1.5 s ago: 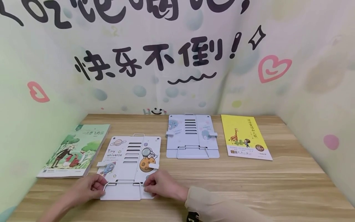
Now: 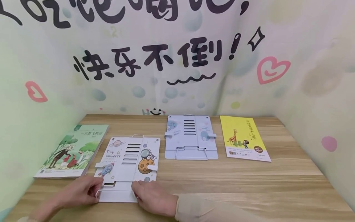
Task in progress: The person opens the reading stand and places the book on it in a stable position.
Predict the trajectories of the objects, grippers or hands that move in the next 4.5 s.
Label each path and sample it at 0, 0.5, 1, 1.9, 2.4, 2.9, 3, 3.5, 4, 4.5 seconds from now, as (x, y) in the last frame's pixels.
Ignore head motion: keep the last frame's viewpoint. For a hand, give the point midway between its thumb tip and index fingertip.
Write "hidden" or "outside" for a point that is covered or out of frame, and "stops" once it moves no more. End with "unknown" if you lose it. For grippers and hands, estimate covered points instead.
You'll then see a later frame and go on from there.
right hand: (137, 195) (137, 195) (150, 174) (158, 160) (158, 159) stops

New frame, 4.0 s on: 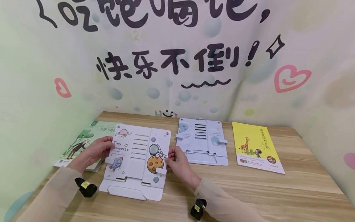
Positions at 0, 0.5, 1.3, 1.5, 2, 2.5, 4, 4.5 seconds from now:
white astronaut reading stand: (138, 160) (138, 160) (137, 160) (136, 161) (138, 163) (137, 170) (138, 168) (139, 160)
left hand: (117, 143) (123, 126) (151, 129) (151, 129) (148, 133) (145, 141) (147, 142) (145, 133)
right hand: (166, 156) (167, 157) (168, 156) (172, 151) (171, 145) (172, 145) (174, 146) (180, 146)

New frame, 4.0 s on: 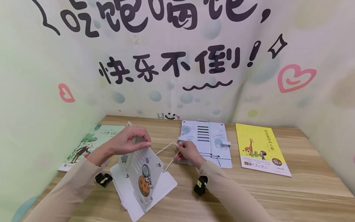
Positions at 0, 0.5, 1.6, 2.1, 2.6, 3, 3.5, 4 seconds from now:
white astronaut reading stand: (140, 171) (140, 163) (138, 162) (139, 161) (140, 161) (141, 159) (142, 159) (142, 157)
left hand: (148, 145) (146, 136) (145, 134) (147, 134) (150, 135) (152, 134) (154, 133) (144, 117)
right hand: (176, 149) (182, 149) (161, 165) (161, 167) (160, 168) (160, 167) (160, 166) (140, 179)

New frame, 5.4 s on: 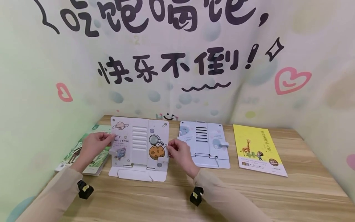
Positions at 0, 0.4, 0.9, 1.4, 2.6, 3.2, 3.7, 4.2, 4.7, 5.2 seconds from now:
green picture book: (90, 149) (90, 149) (90, 149) (90, 149) (86, 153) (79, 142) (94, 123) (135, 117) (137, 123) (138, 134)
left hand: (114, 137) (113, 139) (99, 136) (74, 146) unknown
right hand: (167, 147) (167, 146) (150, 147) (103, 175) (95, 169) (92, 160) (118, 139) (157, 131) (160, 136) (161, 147)

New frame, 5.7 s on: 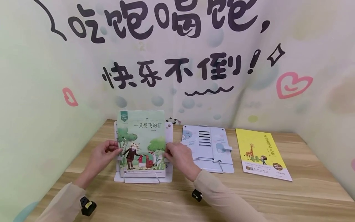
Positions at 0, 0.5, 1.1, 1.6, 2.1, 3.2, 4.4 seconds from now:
left hand: (120, 147) (122, 136) (189, 158) (193, 162) (192, 163) (193, 168) (186, 134)
right hand: (165, 154) (182, 141) (223, 158) (221, 166) (222, 167) (223, 170) (229, 144)

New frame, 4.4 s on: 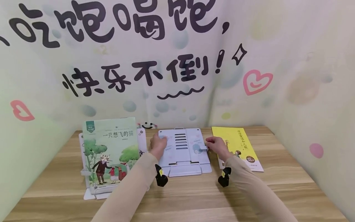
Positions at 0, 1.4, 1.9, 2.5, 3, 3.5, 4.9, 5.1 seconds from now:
light blue reading stand: (182, 151) (183, 147) (185, 146) (187, 146) (185, 147) (183, 150) (184, 160) (185, 159)
left hand: (162, 137) (159, 134) (160, 132) (178, 118) (196, 121) (195, 126) (193, 139) (190, 136)
right hand: (205, 142) (205, 139) (208, 139) (211, 142) (210, 147) (213, 149) (211, 145) (214, 140)

